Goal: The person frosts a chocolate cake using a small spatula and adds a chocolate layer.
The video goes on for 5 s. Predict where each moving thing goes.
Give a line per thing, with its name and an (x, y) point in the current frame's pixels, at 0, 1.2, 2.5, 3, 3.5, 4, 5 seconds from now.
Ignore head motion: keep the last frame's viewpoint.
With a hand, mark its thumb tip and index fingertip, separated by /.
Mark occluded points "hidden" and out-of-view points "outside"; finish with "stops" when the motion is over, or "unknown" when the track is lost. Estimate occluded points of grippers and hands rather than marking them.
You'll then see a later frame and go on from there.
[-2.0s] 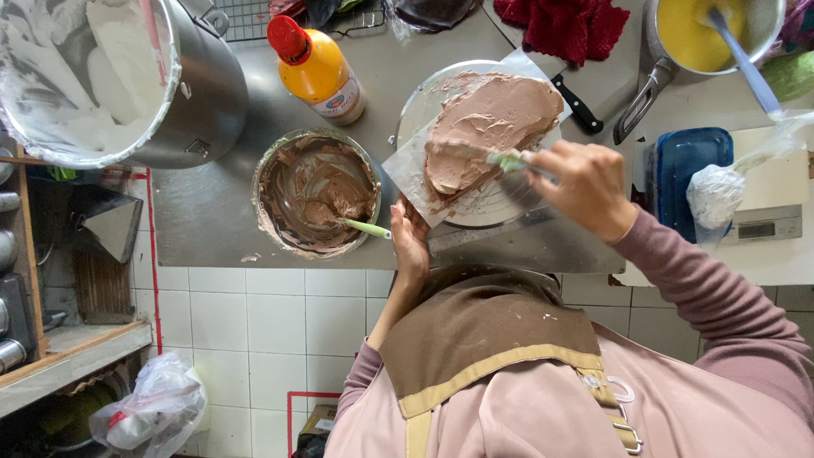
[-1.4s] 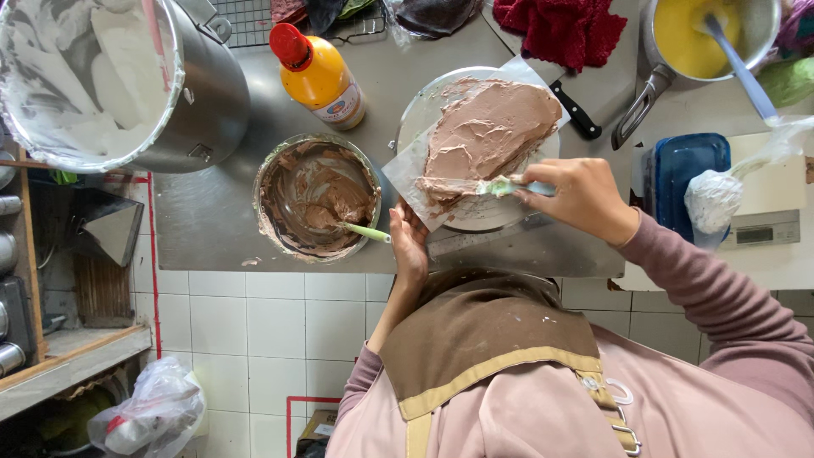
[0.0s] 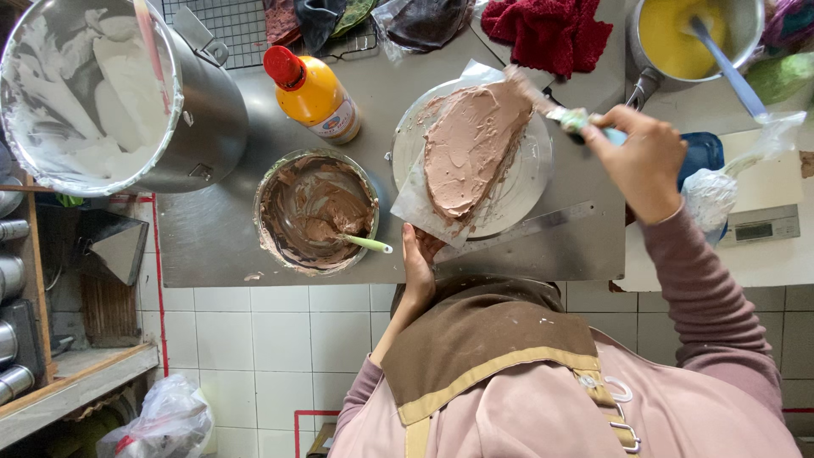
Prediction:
offset spatula with light blue handle: (570, 120) (525, 127) (502, 214) (491, 211) (504, 187) (470, 195) (361, 213)
left hand: (405, 226)/(428, 213) (399, 223)/(413, 202) (400, 224)/(412, 201) (398, 223)/(415, 203) (398, 225)/(415, 203) (395, 229)/(402, 206) (325, 253)/(361, 247)
right hand: (583, 128)/(598, 122) (541, 134)/(553, 132) (528, 215)/(537, 205) (512, 221)/(520, 213) (528, 196)/(536, 187) (489, 202)/(494, 194) (484, 101)/(469, 64)

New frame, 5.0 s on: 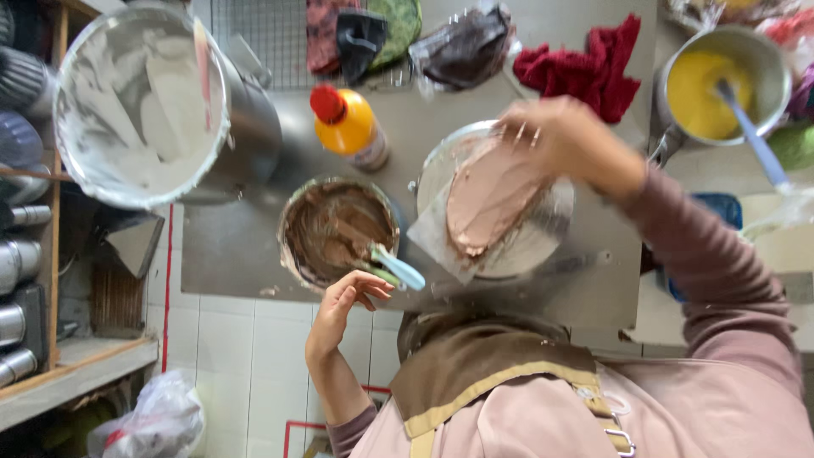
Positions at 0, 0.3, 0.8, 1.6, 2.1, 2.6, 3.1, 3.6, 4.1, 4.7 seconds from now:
dark chocolate half-round layer: (463, 48) (463, 48) (456, 22) outside outside outside (502, 132) (496, 155) (489, 148) (494, 156)
plastic-wrapped stack of chocolate layers: (459, 53) (459, 53) (448, 33) (454, 18) (462, 35) (481, 66) stops
left hand: (350, 285)/(383, 282) (404, 166)/(422, 165) (447, 61)/(452, 64) outside/(405, 0) outside outside (444, 124)/(446, 131) (440, 168)/(451, 178) (428, 175)/(438, 184) (438, 183)/(423, 172)
right hand: (511, 161)/(500, 128) (515, 5)/outside outside outside outside (481, 17)/outside (541, 109)/(533, 100) (519, 116)/(518, 115) (508, 114)/(505, 104) (514, 116)/(506, 98)

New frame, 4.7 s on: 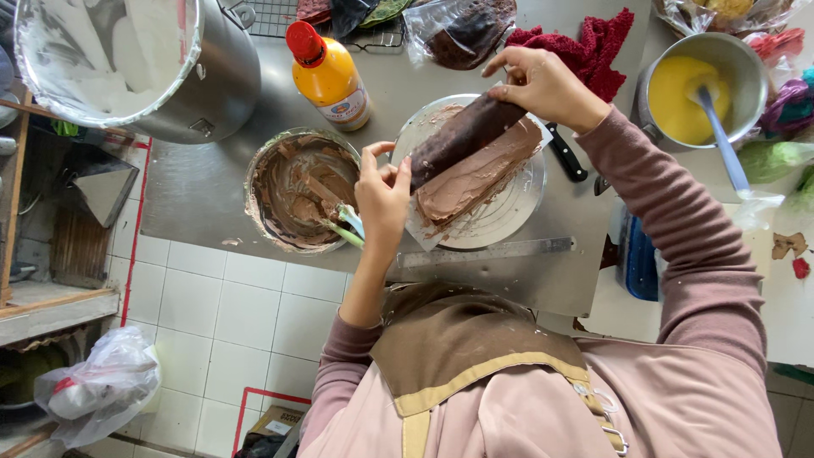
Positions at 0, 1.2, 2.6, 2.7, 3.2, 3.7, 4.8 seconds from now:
offset spatula with light blue handle: (345, 212) (345, 212) (355, 204) (357, 207) (362, 194) (337, 201) (337, 201)
green-handled spatula: (341, 232) (341, 232) (341, 232) (341, 232) (341, 232) (360, 223) (354, 248)
dark chocolate half-round layer: (464, 136) (488, 141) stops
bowl of chocolate frosting: (305, 191) (305, 191) (333, 177) (336, 178) (342, 195) (339, 197) (335, 202)
left hand: (407, 160)/(393, 148) (427, 200)/(394, 177) (303, 230)/(294, 232) (304, 229)/(301, 226) (288, 235)/(292, 233) (292, 240)/(299, 245) (296, 248)/(303, 250)
right hand: (492, 96)/(486, 76) (508, 97)/(527, 81) (379, 237)/(369, 209) (381, 236)/(373, 206) (397, 214)/(384, 197) (383, 233)/(372, 218) (374, 251)/(375, 261)

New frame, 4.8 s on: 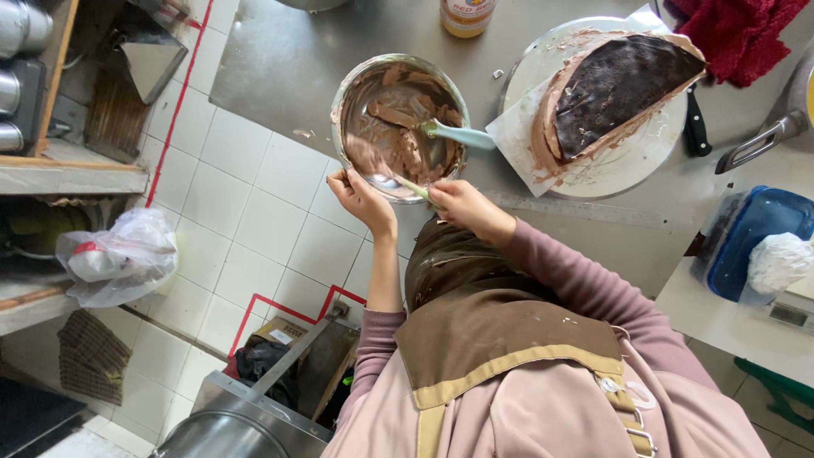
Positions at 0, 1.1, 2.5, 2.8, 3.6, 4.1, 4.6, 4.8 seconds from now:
offset spatula with light blue handle: (431, 127) (431, 127) (655, 126) (707, 113) (681, 112) (719, 91) (654, 120) (710, 83)
green-handled spatula: (410, 186) (598, 133) (409, 168) stops
dark chocolate half-round layer: (617, 89) (617, 89) (617, 89) (617, 89) (617, 89) (646, 88) (645, 88) (638, 93)
frosted cake on white turntable: (607, 102) (607, 102) (607, 102) (631, 89) (633, 88) (633, 93) (629, 92) (625, 94)
bowl of chocolate frosting: (399, 129) (386, 123) (407, 103) stops
left hand: (349, 171)/(355, 175) (321, 173)/(331, 167) (487, 163)/(497, 169) (497, 143)/(522, 140) (488, 132)/(512, 132) (489, 131)/(511, 133) (487, 131)/(505, 131) (488, 135)/(512, 139)
right hand: (430, 193)/(428, 204) (616, 154)/(611, 149) (623, 205)/(614, 159) (664, 167)/(669, 152) (663, 158)/(666, 148) (708, 116)/(716, 110) (650, 145)/(658, 145) (683, 116)/(696, 119)

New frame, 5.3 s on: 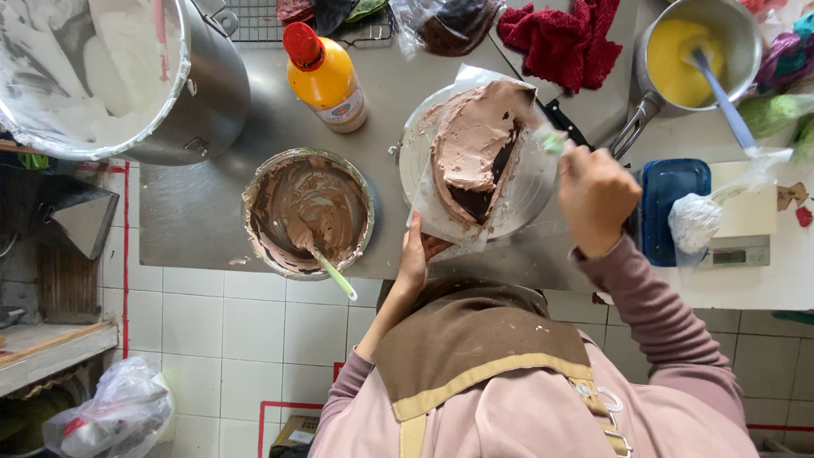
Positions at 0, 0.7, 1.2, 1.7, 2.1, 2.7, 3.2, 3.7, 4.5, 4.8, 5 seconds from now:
offset spatula with light blue handle: (549, 137) (537, 133) (518, 171) (508, 199) (501, 204) (546, 171) (531, 186) (551, 166) (539, 159) (558, 138) (515, 180)
dark chocolate half-round layer: (486, 165) (483, 173) (468, 193) (492, 174) hidden hidden hidden hidden hidden hidden hidden
left hand: (414, 215)/(437, 209) (402, 214)/(427, 208) (396, 212)/(421, 203) (391, 213)/(411, 200) (390, 215)/(413, 201) (388, 214)/(410, 200) (389, 215)/(413, 200) stops
right hand: (558, 161)/(570, 171) (549, 149)/(557, 151) (533, 186)/(539, 177) (528, 205)/(536, 204) (533, 211)/(537, 207) (556, 193)/(564, 197) (552, 194)/(561, 194) (564, 181)/(573, 179) (560, 165)/(573, 167) (561, 166)/(573, 166) (538, 195)/(550, 188)

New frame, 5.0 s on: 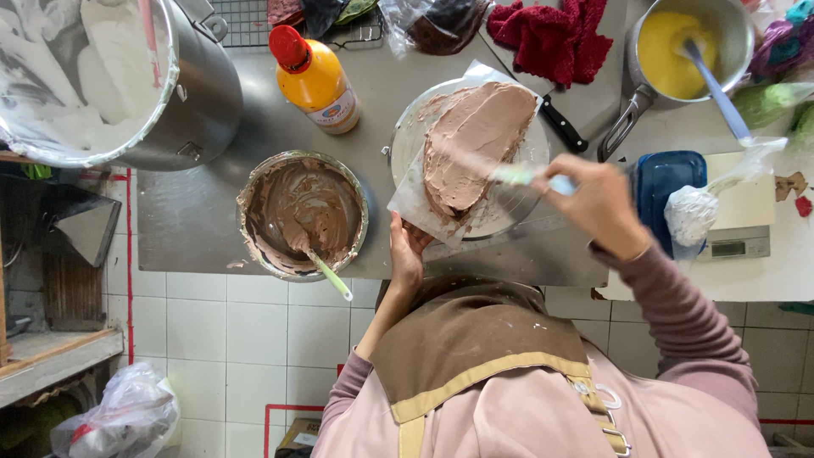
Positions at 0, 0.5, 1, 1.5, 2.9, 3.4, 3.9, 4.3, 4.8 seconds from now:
offset spatula with light blue handle: (511, 174) (496, 176) (508, 188) (495, 199) (517, 154) (501, 204) (520, 176) (525, 136) (530, 134)
left hand: (391, 214)/(415, 200) (386, 211)/(408, 195) (385, 212)/(406, 193) (381, 211)/(395, 190) (392, 215)/(416, 200) stops
right hand: (535, 189)/(546, 181) (516, 179)/(526, 171) (531, 192)/(539, 186) (514, 214)/(522, 210) (537, 158)/(548, 159) (524, 213)/(531, 201) (534, 195)/(541, 191) (530, 161)/(547, 157) (544, 138)/(559, 136)

